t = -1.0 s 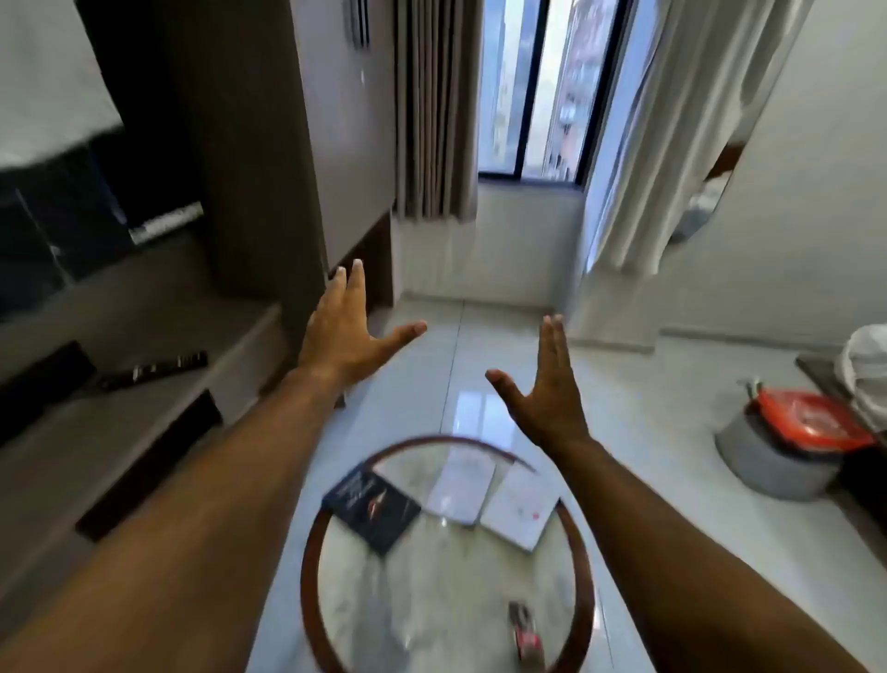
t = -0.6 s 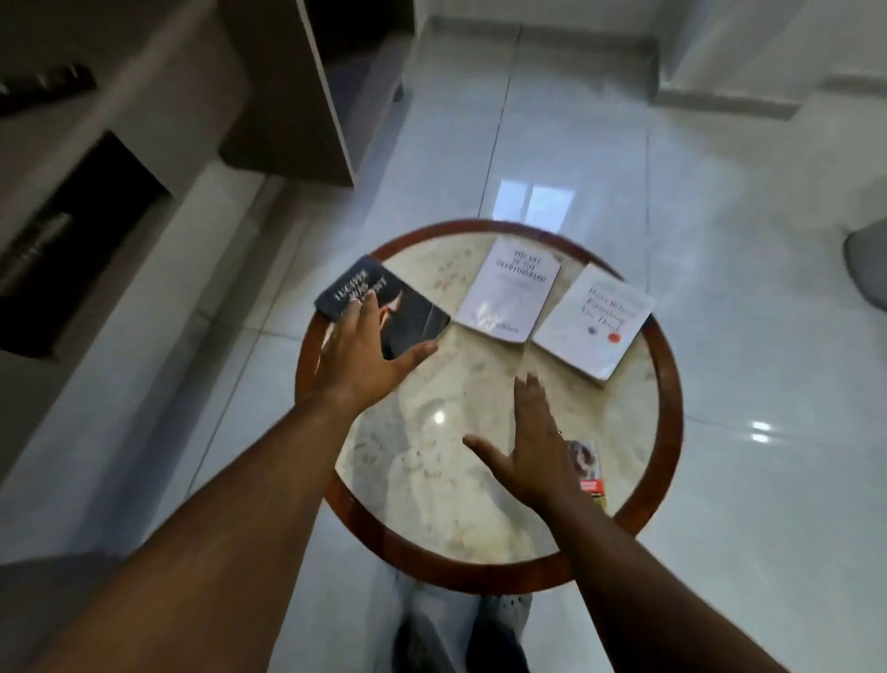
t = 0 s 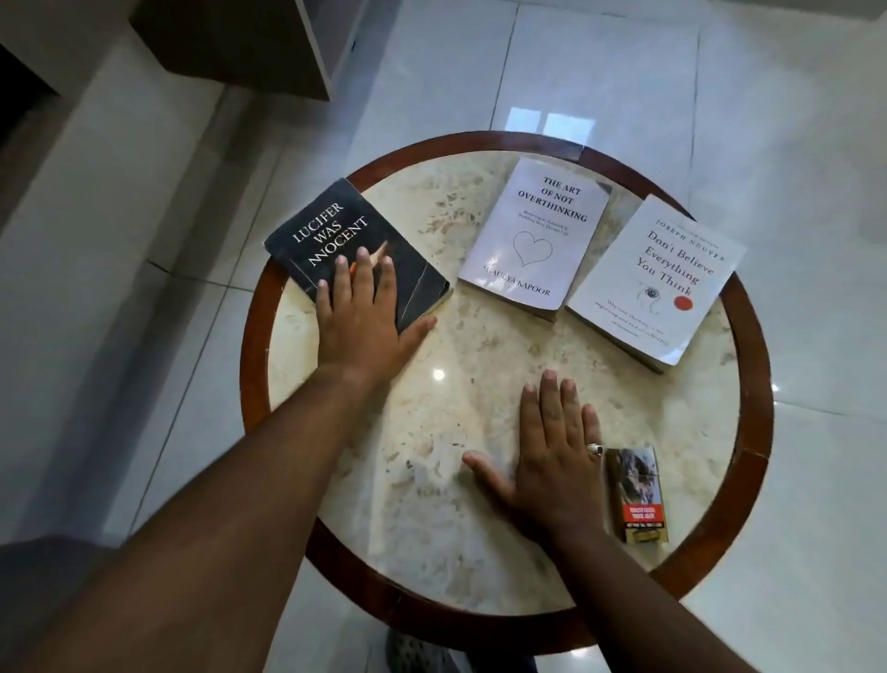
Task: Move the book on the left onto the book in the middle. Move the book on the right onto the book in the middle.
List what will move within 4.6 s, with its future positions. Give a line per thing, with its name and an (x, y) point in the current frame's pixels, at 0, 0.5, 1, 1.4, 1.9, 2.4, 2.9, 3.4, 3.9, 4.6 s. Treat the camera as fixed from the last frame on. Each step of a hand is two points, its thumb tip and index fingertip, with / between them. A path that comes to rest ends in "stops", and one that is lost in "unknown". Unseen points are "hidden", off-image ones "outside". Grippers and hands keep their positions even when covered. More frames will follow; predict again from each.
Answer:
black book "Lucifer Was Innocent": (359, 264) (355, 308) (346, 304) stops
pale lavender book "The Art of Not Overthinking": (535, 235) (535, 235) (535, 235) (542, 234) (505, 235) (356, 303) (342, 308) stops
white book "Don't Believe Everything You Think": (656, 282) (656, 282) (656, 282) (656, 282) (656, 282) (656, 282) (656, 282) (656, 282) (649, 272) (432, 245)
left hand: (432, 313)/(383, 254) (438, 329)/(380, 266) (429, 324)/(389, 256) (571, 284)/(519, 204) (557, 289)/(471, 180) (419, 337)/(317, 260) (405, 331)/(296, 301) (523, 312)/(428, 237) (671, 339)/(637, 238) (490, 271)/(374, 194)
right hand: (472, 451)/(534, 386) (473, 450)/(535, 385) (472, 453)/(535, 382) (469, 453)/(530, 392) (470, 454)/(529, 391) (472, 452)/(533, 384) (484, 481)/(538, 409) (482, 481)/(536, 414) (485, 479)/(540, 403) (485, 482)/(538, 414)

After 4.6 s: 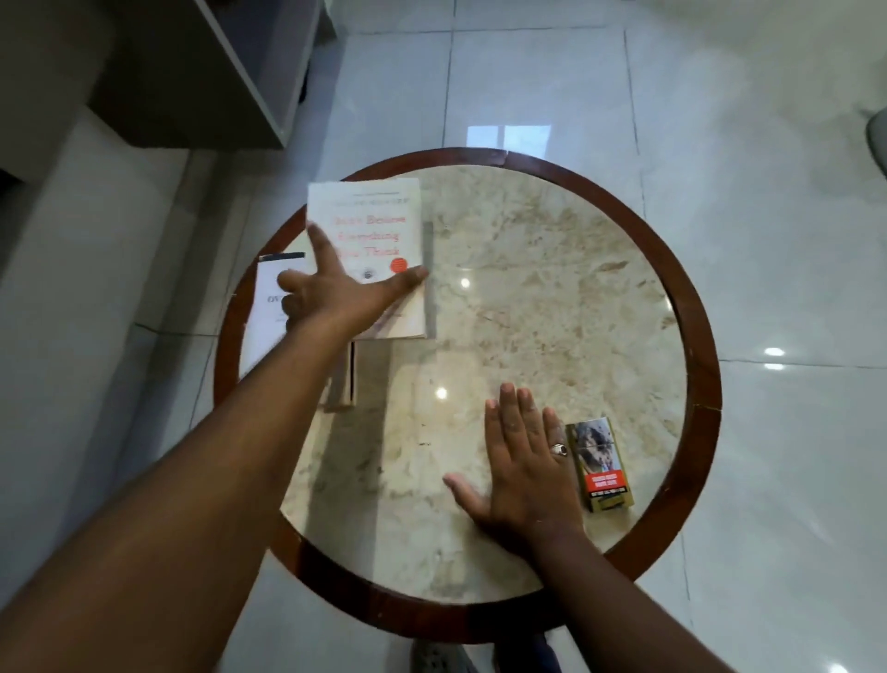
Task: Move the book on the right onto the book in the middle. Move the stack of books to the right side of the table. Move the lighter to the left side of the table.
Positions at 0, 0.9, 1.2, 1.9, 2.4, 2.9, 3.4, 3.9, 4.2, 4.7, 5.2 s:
black book "Lucifer Was Innocent": (302, 330) (302, 330) (320, 332) (368, 252) (434, 241) (559, 274) (566, 273) stops
pale lavender book "The Art of Not Overthinking": (295, 332) (295, 332) (319, 339) (369, 271) (434, 258) (561, 279) (571, 277) (571, 277) (571, 277) (571, 277) hidden
white book "Don't Believe Everything You Think": (367, 260) (301, 329) (319, 331) (375, 283) (437, 277) (564, 277) (572, 276) stops
small box-shaped lighter / pack with red label: (600, 463) (600, 463) (600, 463) (600, 463) (600, 463) (600, 463) (600, 463) (509, 445) (363, 380) (344, 347) (292, 370)
left hand: (421, 274)/(308, 223) (322, 339)/(250, 326) (326, 323)/(281, 338) (327, 248)/(329, 247) (399, 245)/(406, 260) (529, 249)/(510, 271) (570, 329)/(508, 322) (523, 493)/(487, 401) (373, 420)/(341, 335) (353, 387)/(326, 302) (306, 394)/(189, 227)
right hand: (453, 474)/(498, 402) (449, 473)/(496, 396) (419, 397)/(461, 363) (434, 229)/(423, 234) (504, 233)/(476, 252) (610, 229)/(605, 260) (690, 281)/(663, 300) (594, 472)/(622, 410) (480, 500)/(521, 417) (445, 479)/(487, 399) (447, 362)/(527, 231)

